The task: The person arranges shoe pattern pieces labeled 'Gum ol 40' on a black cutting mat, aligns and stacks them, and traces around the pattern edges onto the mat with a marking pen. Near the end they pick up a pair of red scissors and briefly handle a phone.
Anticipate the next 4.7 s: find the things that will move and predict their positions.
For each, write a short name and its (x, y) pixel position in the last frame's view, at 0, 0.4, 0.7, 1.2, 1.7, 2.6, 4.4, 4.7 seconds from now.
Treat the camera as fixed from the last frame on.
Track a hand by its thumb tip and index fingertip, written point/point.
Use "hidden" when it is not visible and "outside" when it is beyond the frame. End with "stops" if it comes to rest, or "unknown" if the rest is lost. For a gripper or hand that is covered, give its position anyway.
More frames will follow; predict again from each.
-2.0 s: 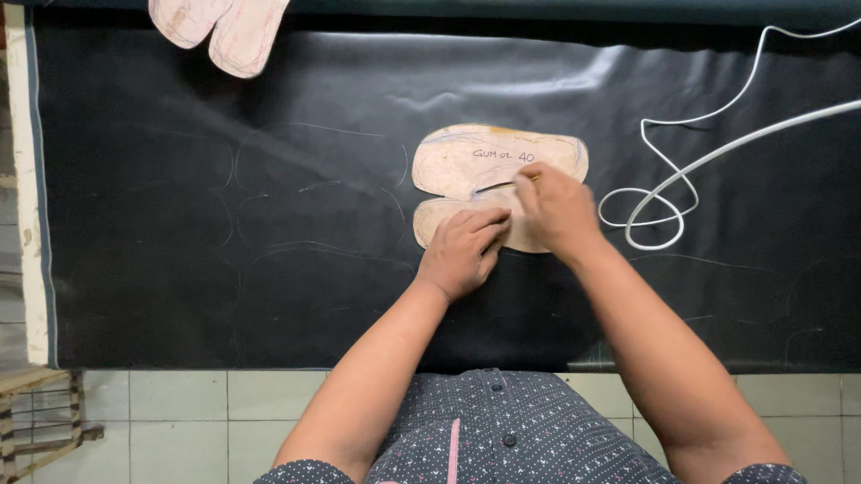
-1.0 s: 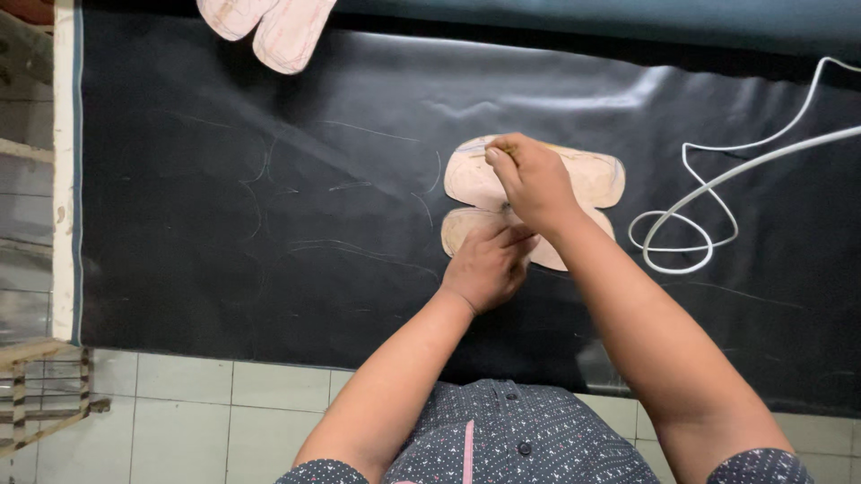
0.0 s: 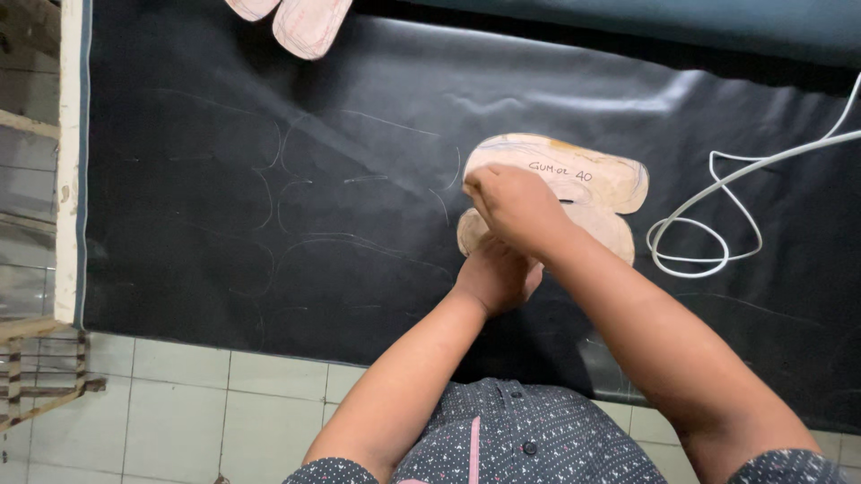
tan double-sole shoe pattern labeled 'Gum ol 40': (553, 206) (553, 206) (553, 206) (553, 206) (552, 203) (711, 350) (792, 289) (661, 289)
thin gold marking pen: (470, 183) (526, 139) (511, 125) (628, 160) hidden hidden hidden hidden
left hand: (537, 268)/(543, 250) (537, 266)/(552, 241) (534, 267)/(550, 242) (534, 263)/(549, 238) (516, 252)/(527, 218) (520, 239)/(512, 204) (782, 323)/(774, 283) (595, 318)/(578, 286)
right hand: (468, 191)/(470, 186) (521, 148)/(524, 144) (508, 127)/(509, 123) (630, 167)/(624, 164) (593, 257)/(594, 248) (779, 406)/(765, 399) outside (857, 299)/(834, 299)

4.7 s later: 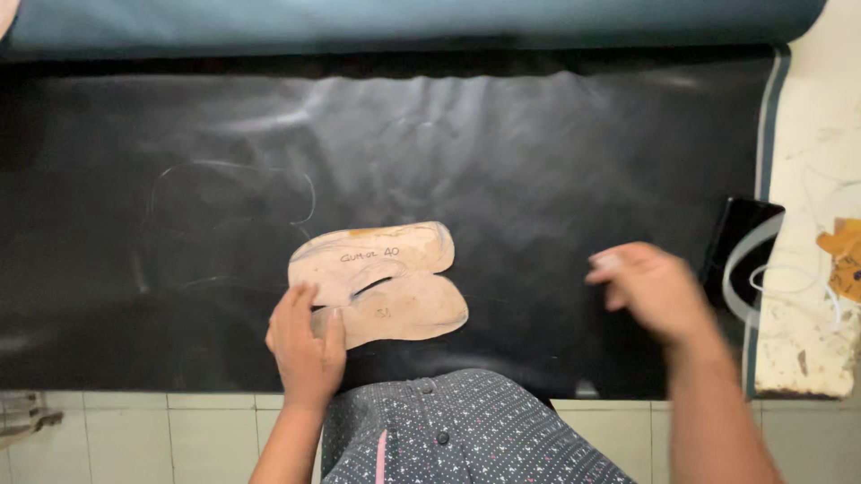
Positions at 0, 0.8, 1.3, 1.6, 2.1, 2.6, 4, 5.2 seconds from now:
tan double-sole shoe pattern labeled 'Gum ol 40': (378, 285) (476, 192) (445, 200) (441, 202) (438, 200) (435, 199) (427, 203) (428, 205)
thin gold marking pen: hidden (573, 236) (555, 239) (550, 244) (552, 243) (548, 243) (539, 247) hidden
left hand: (337, 320)/(315, 292) (351, 281)/(332, 252) (367, 260)/(357, 238) (365, 264)/(356, 240) (363, 262)/(353, 240) (359, 261)/(342, 238) (354, 263)/(348, 240) (490, 294)/(495, 269)
right hand: (607, 262)/(598, 263) (548, 238)/(547, 233) (529, 242)/(538, 231) (530, 250)/(535, 229) (526, 253)/(535, 225) (524, 251)/(532, 225) (517, 254)/(525, 227) (404, 264)/(405, 256)

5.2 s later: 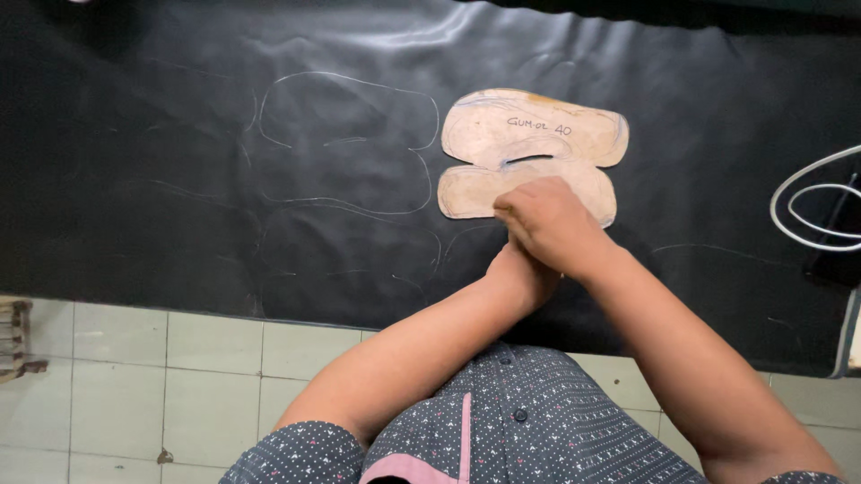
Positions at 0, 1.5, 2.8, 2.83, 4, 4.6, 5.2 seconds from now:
thin gold marking pen: hidden (513, 83) (603, 237) (597, 237) (534, 163) (536, 171) hidden
left hand: (556, 269)/(561, 246) (548, 268)/(545, 222) (548, 208)/(540, 213) (544, 198)/(541, 207) (520, 234)/(538, 213) (522, 236)/(533, 217) (503, 245)/(528, 212)
right hand: (500, 217)/(501, 209) (510, 87)/(514, 83) (596, 239)/(601, 234) (588, 239)/(593, 234) (530, 166)/(528, 162) (528, 175)/(529, 168) (612, 202)/(610, 196)

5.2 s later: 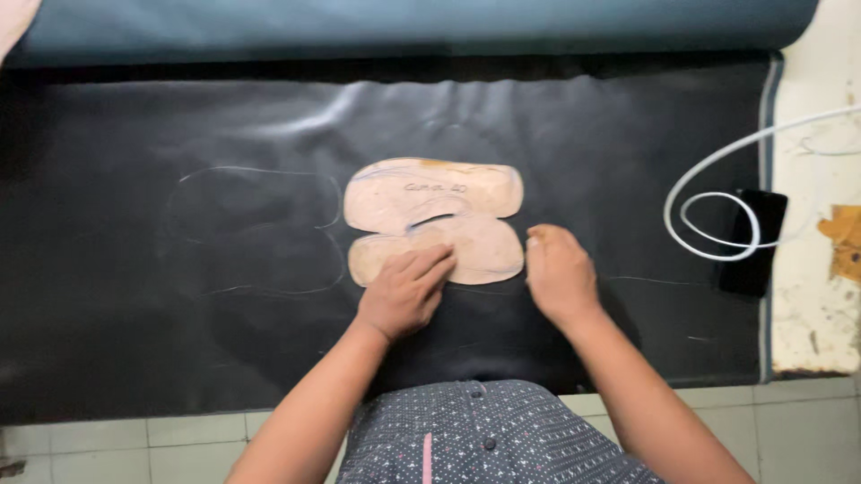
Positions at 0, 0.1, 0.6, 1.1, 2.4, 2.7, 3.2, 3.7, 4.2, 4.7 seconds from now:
tan double-sole shoe pattern labeled 'Gum ol 40': (435, 222) (435, 222) (562, 182) (613, 199) (626, 202) (621, 202) (617, 200) (613, 198) (608, 198) (605, 198)
left hand: (437, 292)/(454, 258) (434, 293)/(449, 259) (439, 275)/(431, 229) (507, 267)/(490, 228) (523, 261)/(514, 237) (521, 261)/(512, 237) stops
right hand: (532, 237)/(531, 229) (515, 255)/(520, 241) (620, 223)/(628, 220) (674, 221)/(674, 205) (671, 243)/(685, 220) (671, 243)/(683, 219) stops

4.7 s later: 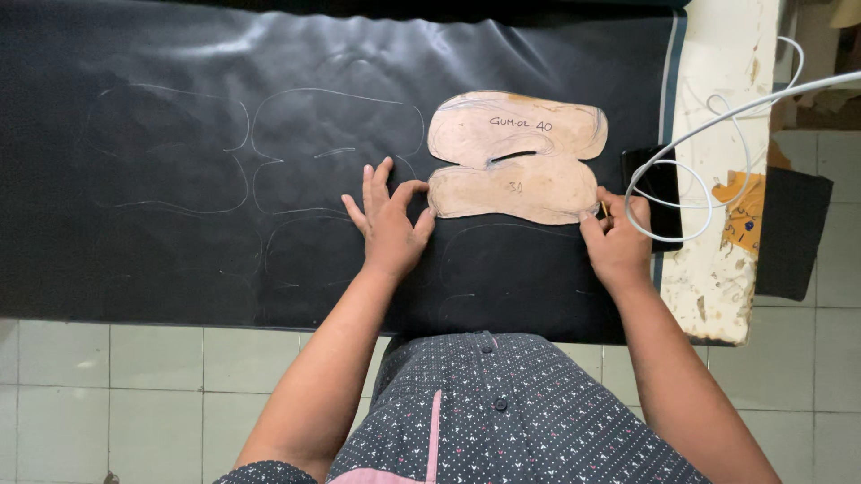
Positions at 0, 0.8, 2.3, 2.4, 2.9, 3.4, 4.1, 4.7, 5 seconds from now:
thin gold marking pen: (605, 212) (470, 204) (447, 106) (459, 93) (600, 106) (614, 153) (593, 225) (474, 229) (563, 170)
left hand: (433, 214)/(426, 193) (520, 258)/(526, 231) (534, 256)/(537, 207) (533, 252)/(537, 204) (534, 259)/(537, 200) (529, 258)/(535, 200) (527, 213)/(527, 210) (506, 157)/(520, 185) (503, 213)/(516, 192)
right hand: (584, 217)/(599, 193) (467, 201)/(464, 198) (444, 110)/(445, 105) (457, 101)/(458, 96) (599, 107)/(600, 105) (607, 156)/(607, 154) (585, 229)/(588, 224) (468, 233)/(464, 227) (556, 168)/(555, 169)

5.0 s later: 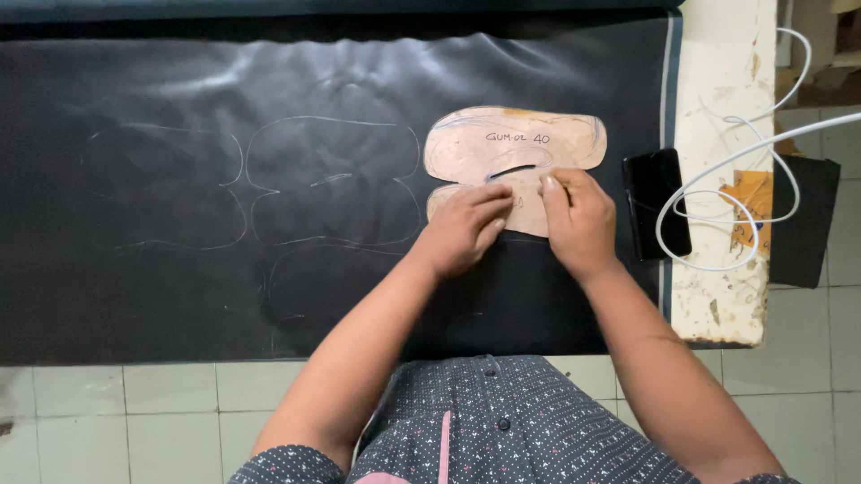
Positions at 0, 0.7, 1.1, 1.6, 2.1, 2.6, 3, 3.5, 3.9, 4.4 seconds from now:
tan double-sole shoe pattern labeled 'Gum ol 40': (515, 171) (515, 171) (515, 171) (511, 169) (476, 204) (459, 270) (429, 271) (423, 274) (426, 277) (419, 277)
thin gold marking pen: (556, 180) (556, 155) (512, 174) (596, 178) (567, 238) (591, 202) (618, 172) (629, 150) (632, 151) (633, 214)
left hand: (498, 225)/(510, 202) (492, 238)/(508, 203) (492, 238)/(508, 202) (491, 229)/(504, 199) (406, 232)/(394, 215) (413, 335)/(400, 313) (388, 342)/(374, 322) (378, 340)/(369, 326) (379, 343)/(370, 329) (376, 346)/(368, 334)
right hand: (549, 179)/(548, 179) (547, 159)/(549, 158) (508, 176)/(509, 172) (601, 182)/(592, 184) (565, 245)/(553, 237) (609, 166)/(571, 196) (647, 150)/(608, 163) (617, 142)/(612, 138) (621, 144)/(615, 141) (618, 206)/(616, 200)

